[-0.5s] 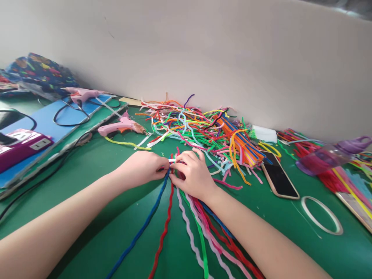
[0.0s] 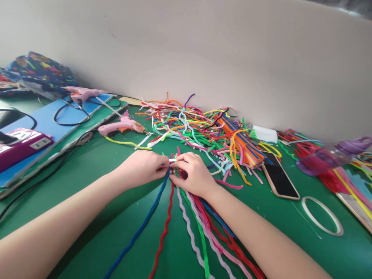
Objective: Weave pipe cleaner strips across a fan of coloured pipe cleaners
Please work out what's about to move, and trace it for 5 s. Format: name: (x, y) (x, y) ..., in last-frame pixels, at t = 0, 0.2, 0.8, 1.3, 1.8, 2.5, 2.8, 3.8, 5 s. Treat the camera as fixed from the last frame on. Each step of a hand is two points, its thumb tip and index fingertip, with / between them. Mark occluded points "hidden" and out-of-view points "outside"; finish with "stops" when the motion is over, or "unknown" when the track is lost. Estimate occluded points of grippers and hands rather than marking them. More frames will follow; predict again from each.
left hand: (165, 168)/(163, 170) (168, 171)/(165, 172) (166, 171)/(165, 171) (168, 171)/(167, 173) (170, 170)/(167, 172) (170, 171)/(169, 170) (171, 171)/(169, 169) (148, 167)/(149, 161) (190, 184)/(189, 165)
right hand: (171, 176)/(170, 167) (171, 175)/(170, 167) (172, 176)/(171, 167) (172, 176)/(172, 166) (172, 176)/(172, 167) (169, 176)/(168, 164) (167, 175)/(169, 167) (171, 175)/(170, 169) (191, 172)/(192, 172)

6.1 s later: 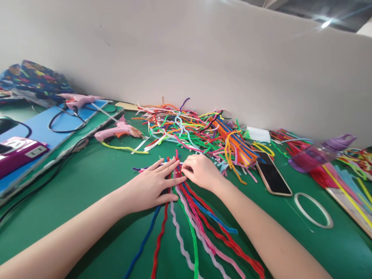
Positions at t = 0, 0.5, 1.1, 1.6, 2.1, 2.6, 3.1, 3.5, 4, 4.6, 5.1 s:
left hand: (177, 199)/(188, 179) (177, 196)/(188, 178) (167, 173)/(167, 174) (168, 172)/(171, 168) (168, 170)/(169, 171) (167, 169)/(168, 170) (175, 177)/(172, 175) (177, 182)/(179, 180) (187, 221)/(197, 187) (187, 223)/(197, 190) (185, 221)/(195, 195)
right hand: (184, 169)/(184, 172) (183, 164)/(182, 167) (175, 170)/(173, 167) (174, 171)/(171, 171) (173, 170)/(172, 171) (173, 169)/(172, 170) (178, 165)/(173, 165) (174, 170)/(174, 171) (180, 161)/(173, 163) (184, 166)/(181, 168) (190, 172)/(187, 167)

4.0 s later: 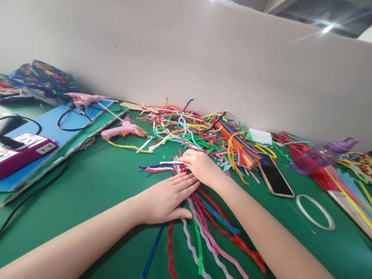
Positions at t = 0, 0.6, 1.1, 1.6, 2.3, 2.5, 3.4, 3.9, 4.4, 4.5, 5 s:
woven fan of coloured pipe cleaners: (189, 206) (189, 203) (189, 203) (180, 204) stops
left hand: (192, 218)/(201, 186) (192, 220)/(201, 189) (190, 218)/(199, 193) (184, 192)/(189, 192) (172, 172)/(175, 169) (170, 172)/(173, 171) (178, 169)/(181, 166) (178, 168)/(178, 172) (179, 166)/(178, 169) (182, 166)/(180, 167) (184, 168)/(182, 167)
right hand: (184, 161)/(177, 162) (188, 166)/(185, 167) (194, 171)/(190, 167) (194, 174)/(193, 174) (187, 168)/(184, 166) (186, 169)/(182, 165) (187, 169)/(185, 169) (187, 170)/(186, 171) (187, 169)/(186, 171) (188, 169)/(185, 170) (195, 167)/(192, 170)

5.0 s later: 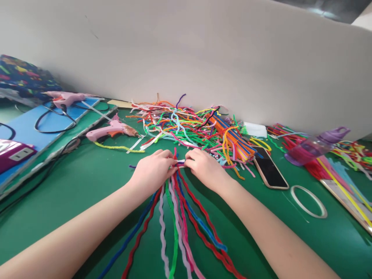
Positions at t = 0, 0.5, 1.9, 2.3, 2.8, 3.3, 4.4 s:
left hand: (177, 167)/(176, 166) (177, 166)/(176, 168) (174, 171)/(175, 166) (174, 175)/(174, 165) (174, 175)/(172, 170) (176, 174)/(172, 165) (167, 168)/(170, 165)
right hand: (189, 166)/(186, 168) (187, 166)/(185, 169) (174, 168)/(175, 165) (177, 172)/(175, 166) (177, 171)/(175, 166) (173, 167)/(173, 165) (170, 170)/(171, 166)

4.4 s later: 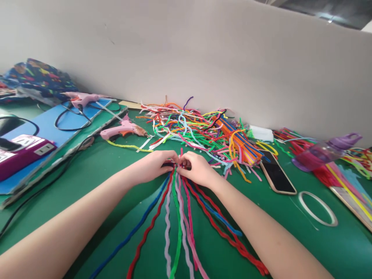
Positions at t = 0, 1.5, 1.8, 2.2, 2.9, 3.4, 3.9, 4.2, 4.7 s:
woven fan of coloured pipe cleaners: (180, 203) (181, 203) (182, 203) (186, 203) (186, 203) (186, 203) stops
right hand: (178, 169)/(179, 166) (177, 170)/(179, 168) (179, 173)/(179, 169) (178, 175)/(178, 168) (178, 166)/(178, 168) (181, 166)/(177, 165) (179, 168)/(178, 166) (178, 167)/(177, 168) (188, 169)/(187, 170)

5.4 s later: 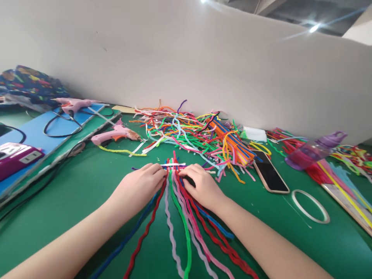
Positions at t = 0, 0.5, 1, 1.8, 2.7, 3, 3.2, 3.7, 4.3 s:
woven fan of coloured pipe cleaners: (180, 204) (175, 205) (174, 207) (173, 211) stops
right hand: (185, 180)/(178, 178) (179, 185)/(172, 182) (180, 183)/(170, 181) (177, 188)/(168, 185) (177, 193)/(162, 188) stops

